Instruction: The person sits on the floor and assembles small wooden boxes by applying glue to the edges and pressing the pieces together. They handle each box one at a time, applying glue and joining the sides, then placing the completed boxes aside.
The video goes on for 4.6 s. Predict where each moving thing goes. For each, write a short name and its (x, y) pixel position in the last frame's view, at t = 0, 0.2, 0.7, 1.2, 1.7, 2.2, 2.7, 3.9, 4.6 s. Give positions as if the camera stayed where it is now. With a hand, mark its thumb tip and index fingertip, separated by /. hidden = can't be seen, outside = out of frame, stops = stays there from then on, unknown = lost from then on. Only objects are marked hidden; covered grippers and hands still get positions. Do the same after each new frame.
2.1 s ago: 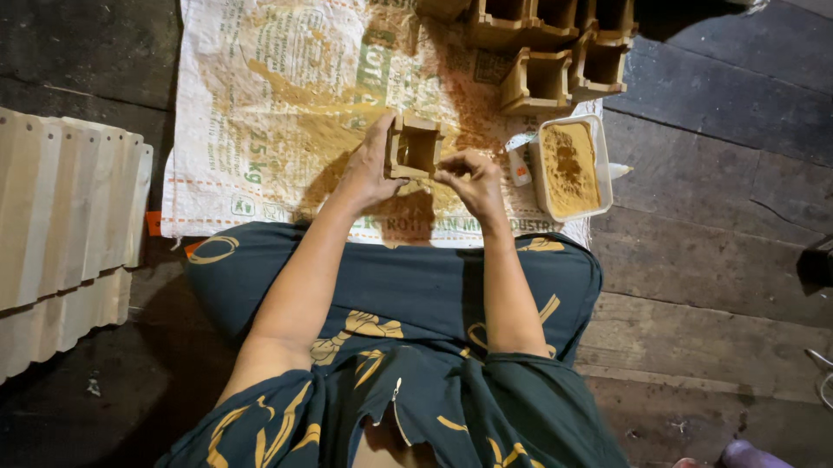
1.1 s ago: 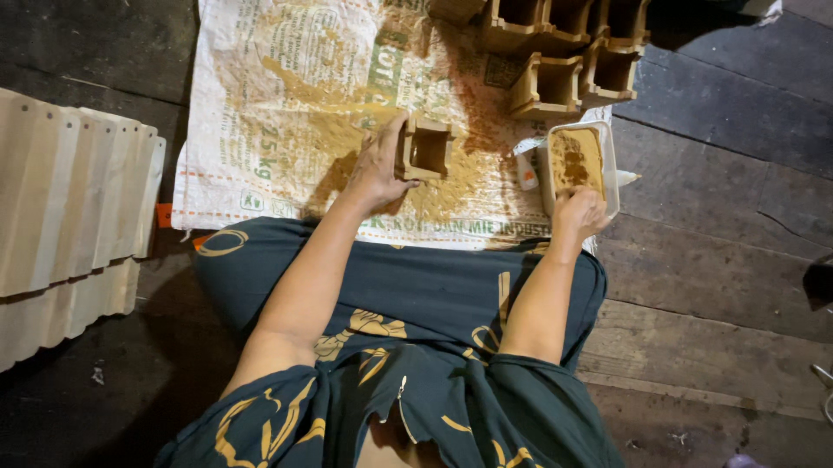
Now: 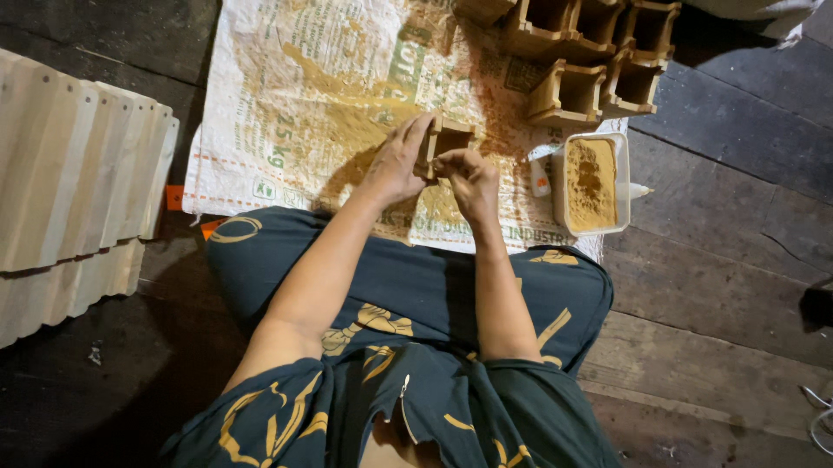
small white glue bottle with orange label: (540, 178) (540, 178) (540, 178) (540, 178) (540, 178) (540, 178) (540, 178) (529, 175) (503, 201)
right hand: (437, 171)/(438, 164) (426, 178)/(440, 163) (554, 157)/(551, 157) (578, 193)/(577, 191) (438, 179)/(441, 176) (422, 186)/(441, 168) (429, 172)/(444, 169) (517, 188)/(540, 186) (492, 214)/(512, 203)

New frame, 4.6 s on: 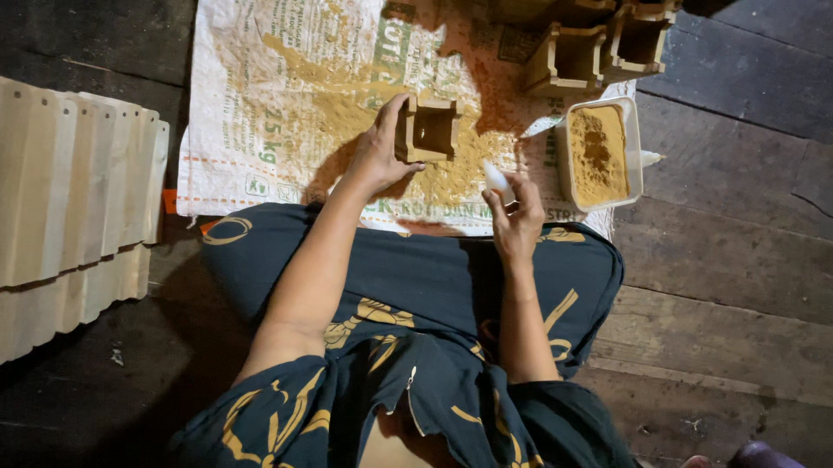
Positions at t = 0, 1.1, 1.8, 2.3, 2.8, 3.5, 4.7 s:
small white glue bottle with orange label: (497, 181) (489, 178) (494, 177) (485, 175) (482, 175) (484, 174) (480, 158)
right hand: (486, 196)/(506, 182) (483, 192)/(497, 181) (490, 193)/(502, 179) (483, 188)/(493, 179) (482, 188)/(489, 181) (483, 190)/(494, 184) (483, 170)/(491, 164)

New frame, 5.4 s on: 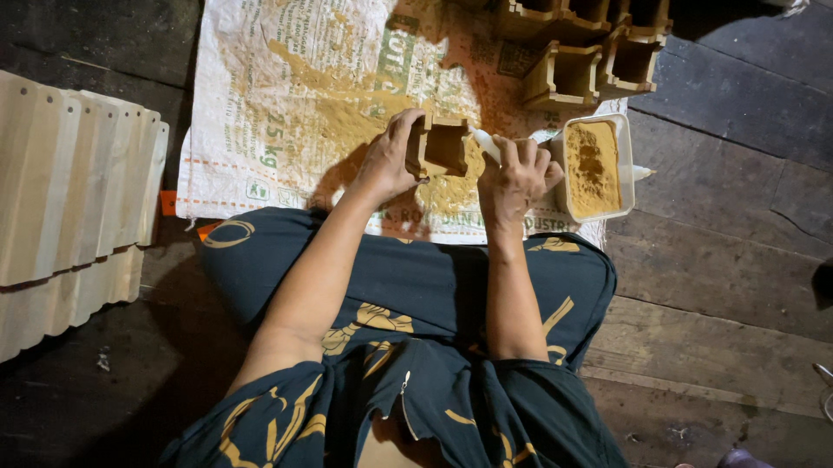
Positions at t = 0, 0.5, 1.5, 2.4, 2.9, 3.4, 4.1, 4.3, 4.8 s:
small white glue bottle with orange label: (488, 146) (494, 146) (457, 145) (542, 159) stops
left hand: (427, 189)/(426, 120) (426, 188)/(425, 121) (433, 182)/(429, 115) (429, 184)/(416, 111) (415, 177)/(416, 116) (418, 196)/(425, 118) (428, 180)/(422, 123) (437, 176)/(429, 123) (427, 170)/(424, 137)
right hand: (488, 165)/(499, 150) (496, 166)/(505, 154) (473, 156)/(466, 149) (529, 169)/(552, 159) (525, 188)/(535, 157) (438, 212)/(476, 148) (442, 181)/(491, 154) (438, 174)/(481, 166) (435, 183)/(463, 186)

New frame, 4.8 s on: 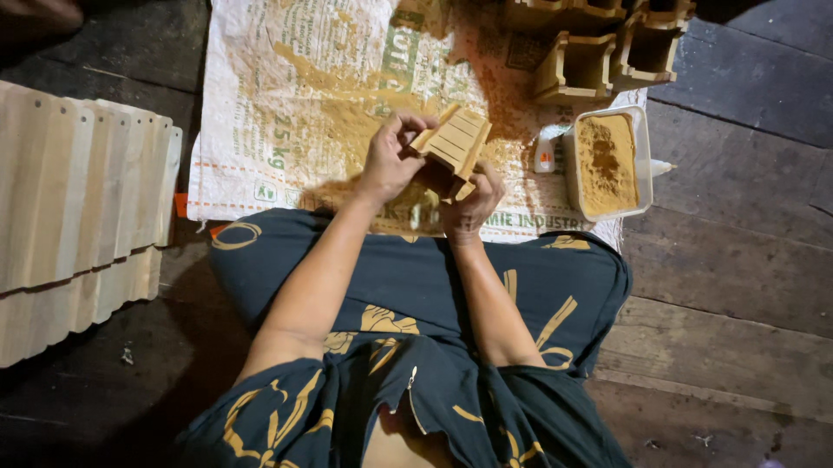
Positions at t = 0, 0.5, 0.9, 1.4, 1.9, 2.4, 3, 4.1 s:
small slatted wooden box: (450, 147) (451, 147) (451, 148) (441, 151) (435, 153) (435, 164) (443, 172) (441, 175)
left hand: (431, 171)/(427, 137) (417, 167)/(418, 140) (418, 167)/(417, 148) (420, 157)/(411, 138) (407, 135)/(393, 125) (405, 147)/(390, 124) (415, 163)/(410, 120) (435, 213)/(435, 149)
right hand: (440, 184)/(468, 186) (457, 184)/(470, 184) (454, 181)/(469, 181) (433, 181)/(461, 170) (448, 171)/(445, 167) (430, 211)/(472, 152) (433, 208)/(467, 167) (431, 206)/(470, 169)

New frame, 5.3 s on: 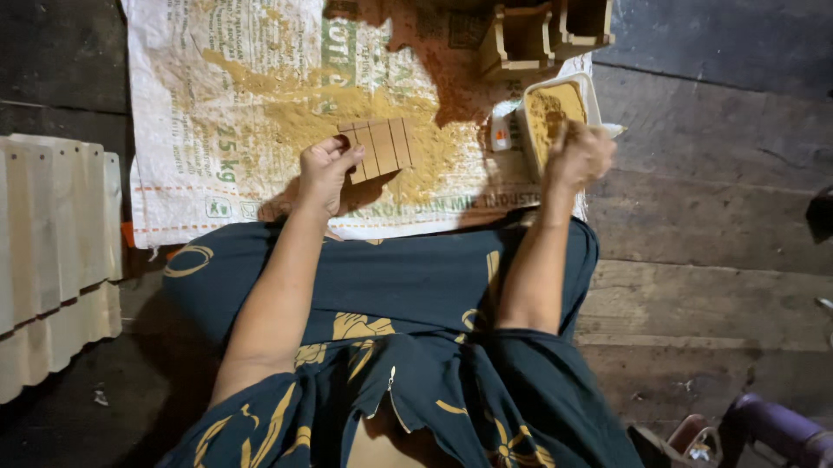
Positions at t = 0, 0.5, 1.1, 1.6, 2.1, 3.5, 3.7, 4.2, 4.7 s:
small slatted wooden box: (377, 148) (383, 148) (385, 145) (386, 142) (388, 143) (398, 151) (391, 146) stops
left hand: (366, 157)/(355, 150) (371, 150)/(357, 150) (392, 154)/(374, 153) (387, 163)/(374, 156) (389, 161)/(370, 157) (396, 167)/(372, 159) (390, 173)/(373, 163) (398, 162)/(392, 133) (399, 167)/(396, 147)
right hand: (561, 119)/(563, 124) (538, 121)/(542, 129) (403, 132)/(406, 126) (376, 163)/(382, 127) (382, 167)/(391, 131) (436, 144)/(437, 146) (397, 135)/(400, 135) (381, 168)/(380, 134) (387, 171)/(389, 131)

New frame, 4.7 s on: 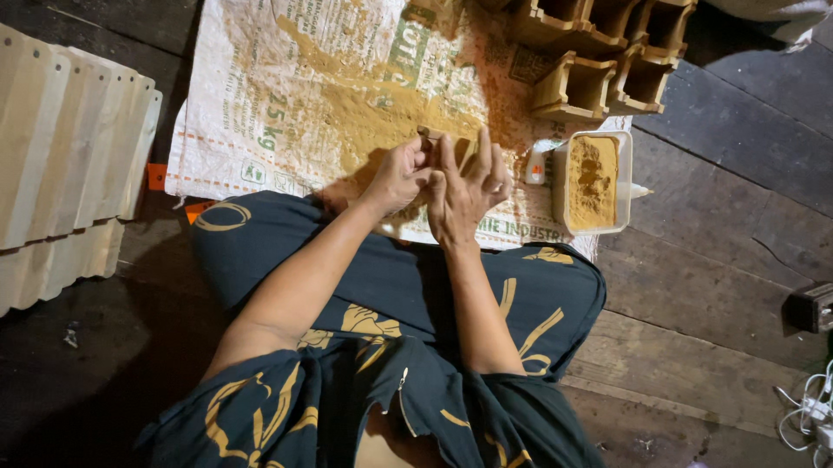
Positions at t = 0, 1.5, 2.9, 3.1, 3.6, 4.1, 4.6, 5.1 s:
left hand: (449, 178)/(451, 158) (442, 185)/(453, 168) (441, 181)/(422, 169) (442, 181)/(426, 169) (443, 179)/(434, 171) (445, 178)/(441, 168) (453, 180)/(444, 171) (444, 182)/(432, 172)
right hand: (436, 179)/(444, 142) (439, 155)/(445, 151) (570, 183)/(575, 185) (550, 165)/(545, 172) (432, 167)/(437, 148) (446, 188)/(451, 147) (434, 179)/(437, 143) (581, 197)/(578, 191)

